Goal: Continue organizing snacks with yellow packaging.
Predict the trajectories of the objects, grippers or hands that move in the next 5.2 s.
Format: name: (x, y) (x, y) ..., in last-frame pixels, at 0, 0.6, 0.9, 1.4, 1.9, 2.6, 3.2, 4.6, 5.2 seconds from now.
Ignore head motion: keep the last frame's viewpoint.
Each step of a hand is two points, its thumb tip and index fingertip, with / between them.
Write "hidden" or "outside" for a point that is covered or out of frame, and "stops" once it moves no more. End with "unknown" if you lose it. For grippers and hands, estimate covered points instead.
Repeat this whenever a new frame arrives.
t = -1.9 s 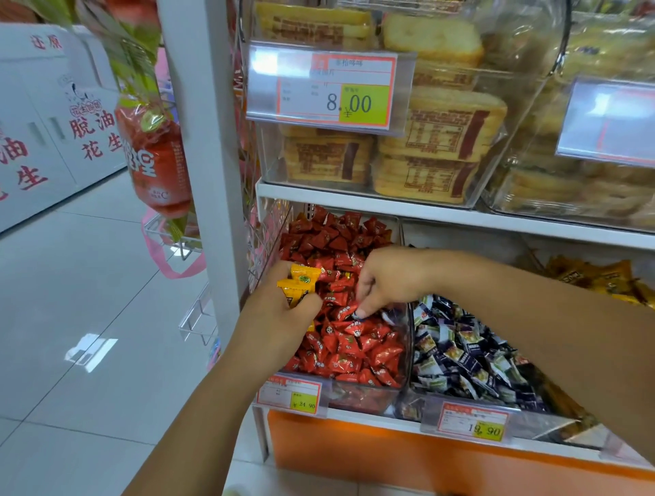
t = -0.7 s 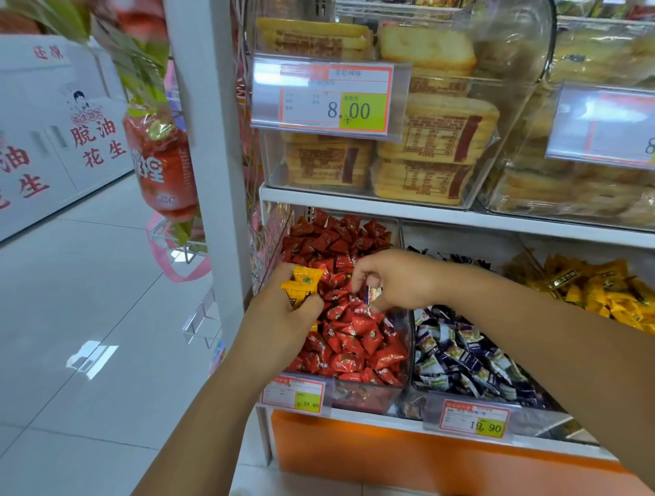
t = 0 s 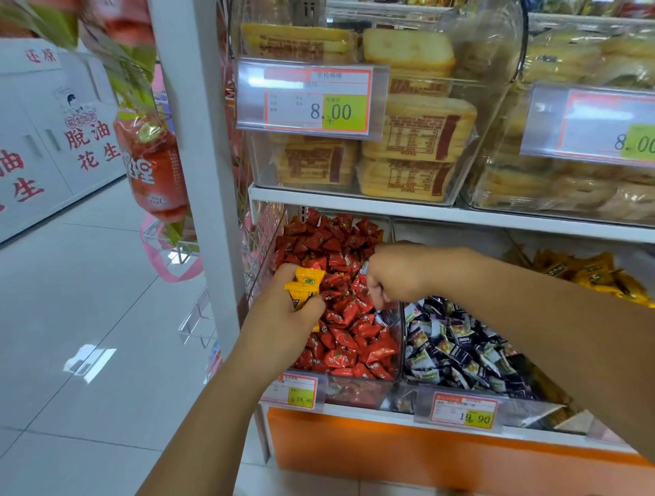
bunch of yellow wrapped candies: (304, 285) (302, 280) (296, 281) (298, 282) (446, 276) hidden hidden hidden hidden
yellow wrapped candy: hidden hidden hidden hidden hidden hidden hidden (358, 264) (325, 280)
left hand: (321, 295)/(317, 286) (319, 287)/(318, 280) (314, 286)/(312, 279) (315, 288)/(312, 281) (465, 283)/(466, 272) outside/(648, 274) (523, 291)/(514, 254) (346, 317)/(322, 260) (333, 285)/(323, 245)
right hand: (386, 289)/(380, 308) (370, 327)/(381, 310) (375, 330)/(385, 311) (368, 283)/(366, 285) (524, 285)/(505, 271) outside outside/(649, 289) (362, 265)/(350, 266) (330, 275)/(325, 264)

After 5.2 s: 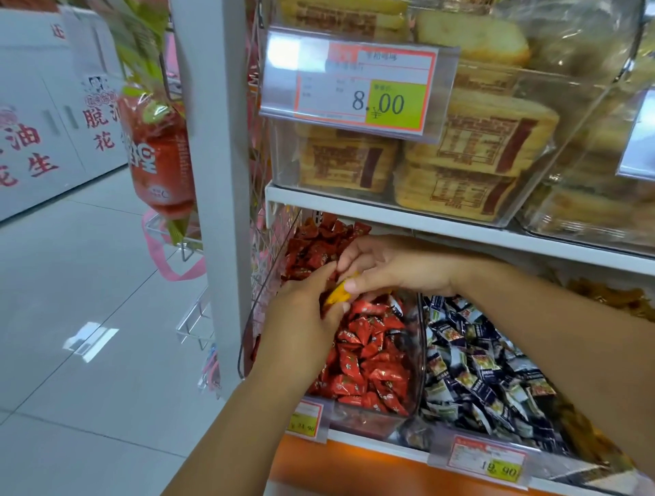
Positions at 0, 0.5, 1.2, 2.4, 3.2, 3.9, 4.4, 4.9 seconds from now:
yellow wrapped candy: (340, 294) (317, 283) (303, 285) (297, 288) (296, 285) (308, 289) (287, 277) (286, 282)
yellow wrapped candy: hidden (371, 284) (340, 309) (315, 287) (313, 283) (332, 293) (317, 277) (317, 308)
yellow wrapped candy: hidden hidden hidden (367, 280) (361, 265) (355, 248) (345, 267) (332, 278)
left hand: (348, 300)/(340, 254) (334, 288)/(324, 282) (342, 292)/(330, 284) (330, 293)/(325, 273) (330, 290)/(324, 270) (347, 299)/(334, 267) (332, 275)/(328, 272) (337, 272)/(334, 272)
right hand: (346, 289)/(341, 275) (374, 291)/(358, 274) (353, 266)/(337, 262) (368, 262)/(358, 268) (363, 296)/(344, 281) (338, 281)/(328, 286) (341, 288)/(349, 276) (347, 298)/(343, 281)

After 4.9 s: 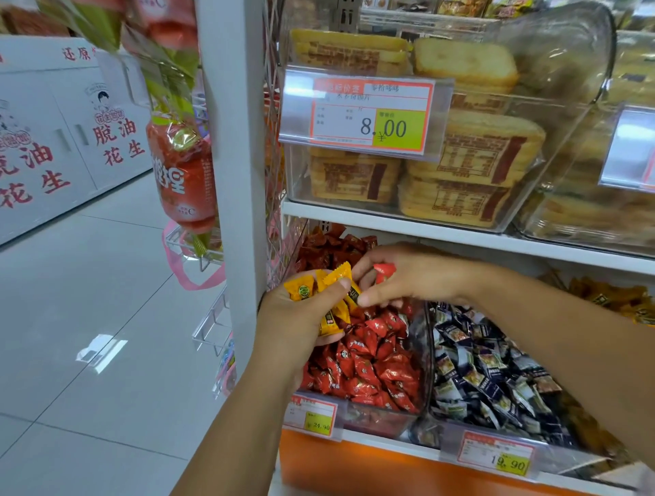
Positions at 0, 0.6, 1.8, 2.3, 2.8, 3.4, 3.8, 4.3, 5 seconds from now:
yellow wrapped candy: (300, 288) (299, 308) (352, 296) outside hidden hidden hidden hidden hidden
yellow wrapped candy: (330, 312) (319, 301) (383, 298) outside hidden hidden hidden hidden hidden
yellow wrapped candy: (343, 283) (336, 298) (407, 294) outside hidden hidden hidden hidden hidden
pair of yellow wrapped candies: hidden (380, 299) (431, 285) outside hidden hidden hidden hidden hidden
left hand: (348, 277)/(344, 278) (344, 298)/(338, 297) (406, 288)/(402, 296) outside outside (540, 325)/(538, 284) (387, 347)/(356, 293) (365, 326)/(353, 277) (357, 316)/(342, 269)
right hand: (357, 302)/(353, 286) (386, 288)/(352, 284) (423, 282)/(414, 274) outside outside outside (439, 303)/(409, 294) (367, 285)/(362, 278) (372, 249)/(361, 263)

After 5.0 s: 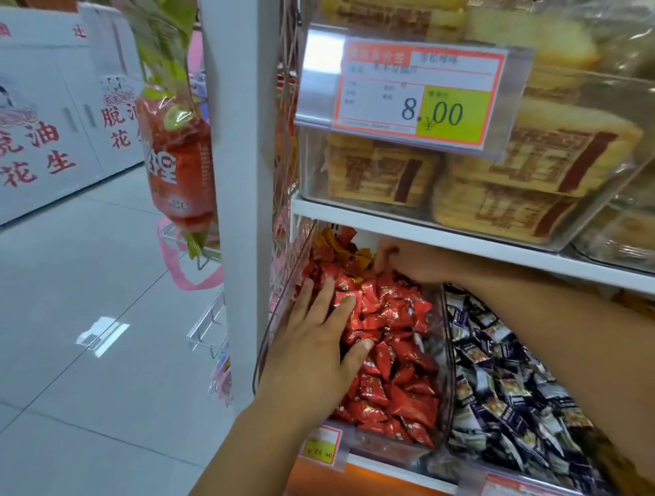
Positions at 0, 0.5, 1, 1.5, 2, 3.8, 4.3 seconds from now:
yellow wrapped candy: (358, 264) (363, 268) (371, 273) (367, 288) (342, 289) (321, 293) (324, 290)
yellow wrapped candy: hidden hidden (407, 286) (386, 305) stops
yellow wrapped candy: hidden hidden hidden hidden hidden (368, 272) (391, 283)
left hand: (368, 331)/(353, 276) (363, 327)/(346, 272) (359, 306)/(342, 261) (356, 300)/(356, 284) (334, 305)/(340, 274) (323, 301)/(326, 275) (327, 297)/(330, 269)
right hand: (386, 254)/(374, 269) (358, 284)/(341, 259) (363, 281)/(352, 256) (376, 269)/(357, 255) (369, 241)/(360, 248) (371, 288)/(361, 263) (402, 308)/(384, 285)

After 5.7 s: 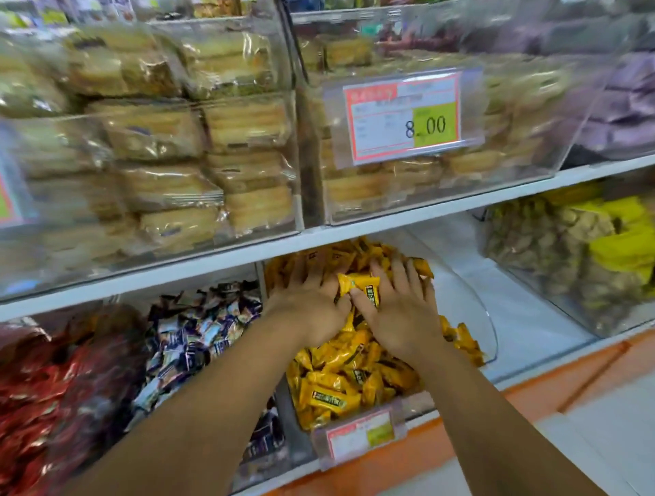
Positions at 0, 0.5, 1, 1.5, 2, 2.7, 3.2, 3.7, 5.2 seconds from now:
yellow wrapped candy: hidden hidden hidden hidden hidden hidden (20, 344) outside outside
left hand: (350, 293)/(341, 259) (235, 326)/(223, 269) outside outside outside outside outside outside outside
right hand: (355, 289)/(371, 254) (339, 298)/(363, 262) (6, 404)/outside (0, 348)/(14, 342) outside (77, 336)/(93, 331) outside/(14, 345) (38, 336)/(72, 321) outside

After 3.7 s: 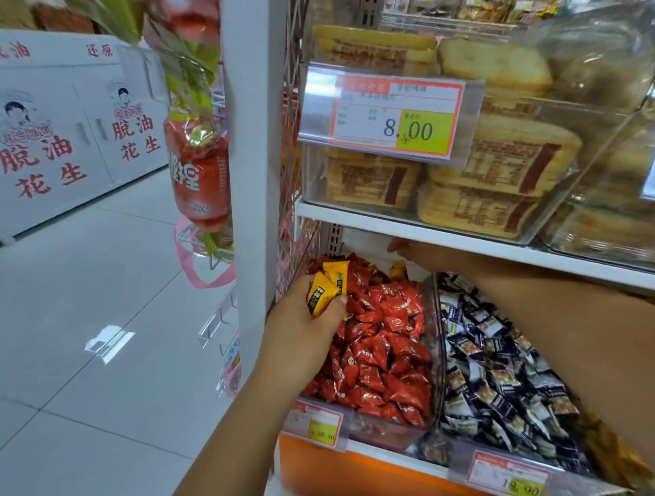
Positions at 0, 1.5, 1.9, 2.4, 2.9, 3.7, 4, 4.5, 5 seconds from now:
yellow wrapped candy: (320, 294) (320, 297) (321, 300) (323, 300) (354, 303) hidden hidden hidden hidden
yellow wrapped candy: (337, 277) (325, 301) (326, 303) (328, 303) (361, 308) hidden hidden hidden hidden
yellow wrapped candy: (398, 271) (398, 271) (398, 271) (398, 271) (372, 298) hidden hidden hidden hidden
small bunch of yellow wrapped candies: hidden (364, 284) (383, 288) (411, 294) (443, 301) hidden hidden hidden hidden
left hand: (344, 292)/(341, 291) (348, 298)/(336, 291) (341, 297)/(337, 291) (343, 304)/(341, 291) (371, 317)/(368, 288) outside outside outside (597, 382)/(568, 311)
right hand: (370, 260)/(378, 258) (354, 280)/(346, 268) (369, 264)/(360, 264) (373, 271)/(362, 272) (420, 278)/(406, 250) outside outside outside outside

